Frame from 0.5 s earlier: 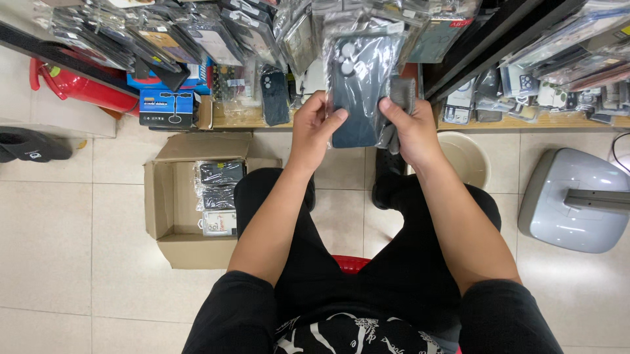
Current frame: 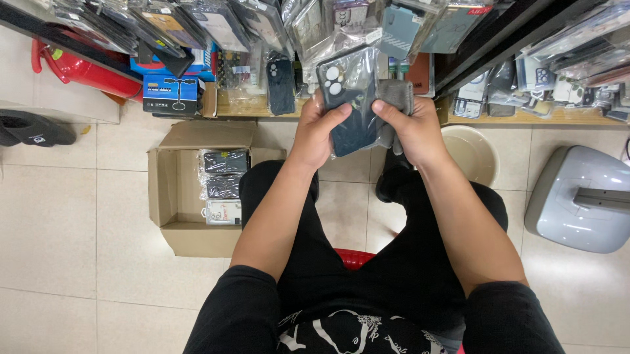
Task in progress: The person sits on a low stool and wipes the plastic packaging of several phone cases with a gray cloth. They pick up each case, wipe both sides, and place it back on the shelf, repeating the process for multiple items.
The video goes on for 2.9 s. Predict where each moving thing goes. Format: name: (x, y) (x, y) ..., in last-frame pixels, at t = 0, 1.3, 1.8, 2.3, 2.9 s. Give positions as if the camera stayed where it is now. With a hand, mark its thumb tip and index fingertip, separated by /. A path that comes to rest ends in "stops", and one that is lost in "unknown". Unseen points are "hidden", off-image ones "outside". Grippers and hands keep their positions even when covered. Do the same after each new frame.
dark phone case in clear plastic packaging: (351, 100) (349, 113) (362, 108) (359, 102) (301, 78)
gray cloth: (396, 103) (352, 122) (380, 101) (359, 120) (321, 163)
left hand: (355, 105)/(353, 93) (319, 86)/(346, 79) (325, 106)/(370, 85) (326, 117)/(357, 99) (272, 89)/(274, 58)
right hand: (372, 98)/(374, 106) (336, 174)/(318, 124) (375, 127)/(364, 91) (349, 163)/(339, 117) (332, 203)/(309, 166)

